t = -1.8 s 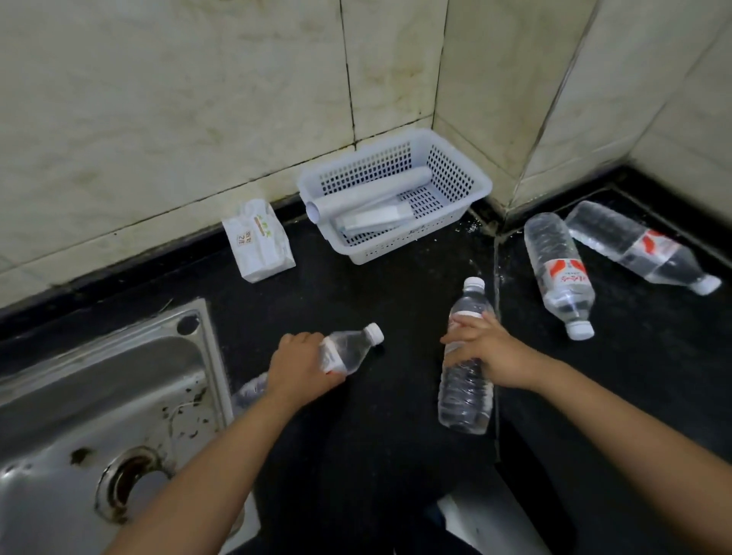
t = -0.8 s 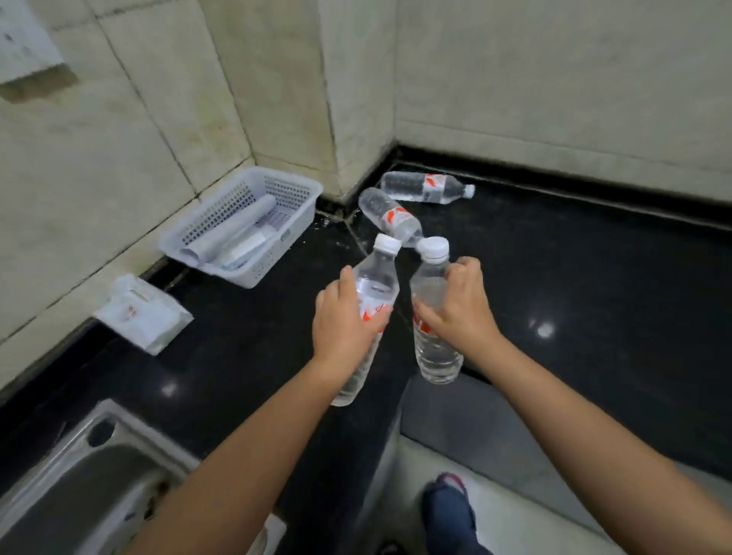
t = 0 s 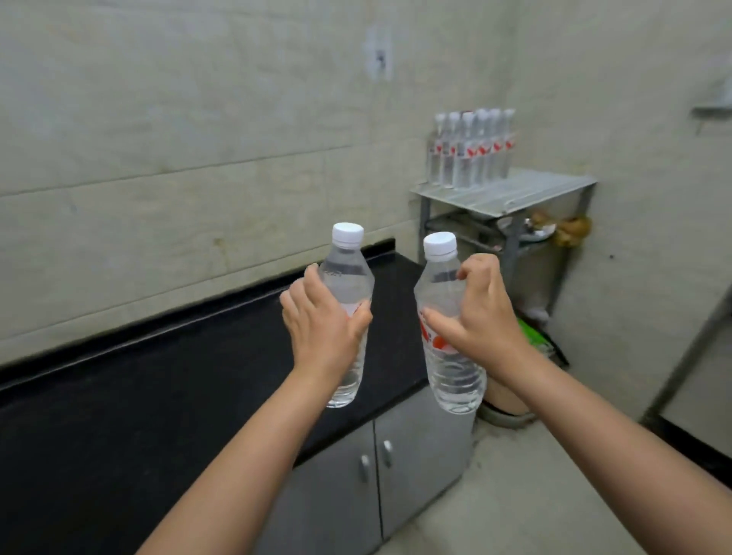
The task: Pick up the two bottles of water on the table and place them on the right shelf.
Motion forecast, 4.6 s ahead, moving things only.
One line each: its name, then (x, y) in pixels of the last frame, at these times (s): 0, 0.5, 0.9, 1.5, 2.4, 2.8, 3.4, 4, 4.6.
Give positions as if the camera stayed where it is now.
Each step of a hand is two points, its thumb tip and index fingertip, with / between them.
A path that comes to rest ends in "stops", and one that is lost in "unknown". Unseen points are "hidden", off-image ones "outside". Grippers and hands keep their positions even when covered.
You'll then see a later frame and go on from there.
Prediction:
clear water bottle with white cap and red label: (343, 316) (501, 191) (499, 143) (501, 143) (507, 142) (504, 145) (505, 145) (506, 142) (510, 140)
clear water bottle with white cap and red label: (448, 325) (570, 222) (551, 152) (509, 153) (513, 149) (511, 152) (512, 151) (506, 149) (507, 148)
left hand: (363, 295)/(307, 261) (516, 184)/(478, 161) (517, 133)/(477, 123) (504, 134)/(473, 133) (499, 120)/(479, 109) (491, 125)/(482, 117) (494, 122)/(483, 112) stops
right hand: (429, 303)/(455, 276) (557, 187)/(586, 162) (544, 128)/(566, 109) (505, 139)/(516, 126) (507, 119)/(507, 110) (510, 123)/(504, 123) (505, 120)/(501, 116) (500, 121)/(491, 114) (500, 121)/(492, 111)

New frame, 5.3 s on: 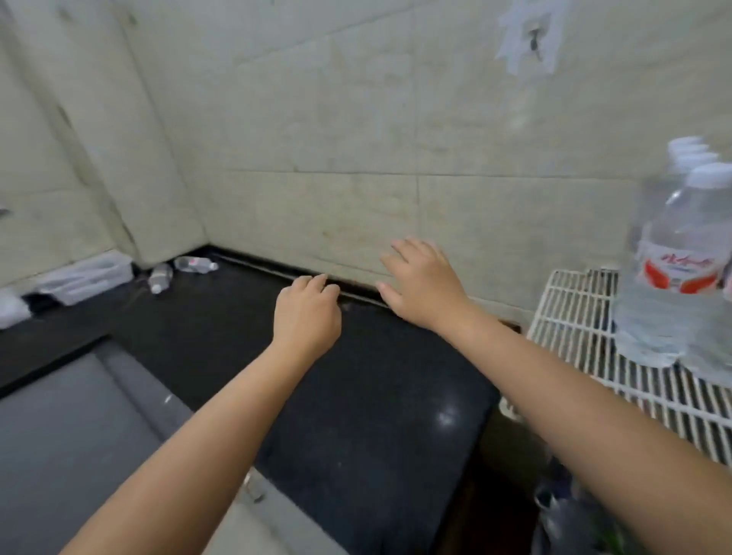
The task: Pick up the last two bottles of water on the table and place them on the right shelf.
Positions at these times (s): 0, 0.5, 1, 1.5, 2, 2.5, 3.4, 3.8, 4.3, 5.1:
clear water bottle with white cap and red label: (160, 278) (160, 278) (160, 278) (160, 278) (160, 278) (156, 281) (204, 295) (175, 293) (121, 295) (35, 490)
clear water bottle with white cap and red label: (196, 264) (196, 264) (196, 264) (196, 264) (196, 264) (196, 264) (178, 278) (151, 279) (125, 273) (150, 321)
left hand: (330, 311)/(326, 325) (6, 450)/(16, 438) (15, 446)/(17, 431) (37, 368)/(39, 360) (77, 307)/(83, 299) (118, 286)/(122, 279) (189, 276)/(195, 267) (159, 272)/(163, 259) (127, 265)/(140, 246) (188, 339)/(156, 274)
right hand: (386, 305)/(395, 285) (82, 400)/(100, 374) (74, 456)/(86, 431) (71, 359)/(88, 349) (118, 298)/(133, 292) (149, 285)/(161, 272) (203, 277)/(222, 271) (170, 277)/(187, 266) (112, 282)/(125, 266) (57, 418)/(29, 363)

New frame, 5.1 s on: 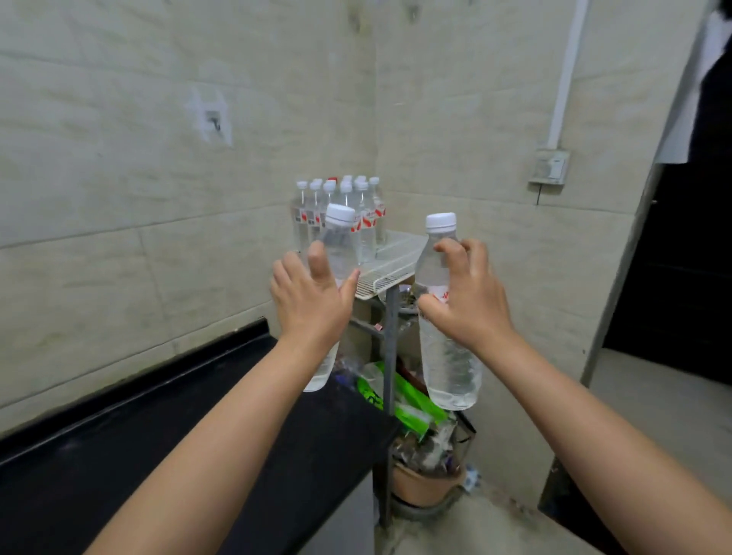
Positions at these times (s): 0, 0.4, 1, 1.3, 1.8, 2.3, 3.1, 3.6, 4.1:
clear water bottle with white cap and red label: (446, 314) (439, 220) (422, 209) (419, 208) (420, 212) (411, 211) (411, 212) (398, 211) (395, 212)
clear water bottle with white cap and red label: (328, 298) (383, 213) (404, 206) (401, 211) (396, 214) (396, 213) (397, 213) (386, 213) (392, 208)
left hand: (353, 289)/(322, 257) (394, 198)/(369, 186) (407, 197)/(392, 193) (404, 201)/(388, 199) (390, 182)/(374, 175) (389, 178)/(374, 178) (390, 184)/(379, 182) (378, 186)/(371, 186) (386, 174)/(364, 168)
right hand: (423, 291)/(433, 241) (428, 205)/(434, 178) (414, 203)/(414, 188) (414, 203)/(412, 190) (413, 187)/(406, 179) (402, 188)/(399, 186) (402, 187)/(397, 182) (388, 186)/(382, 180) (385, 186)/(381, 177)

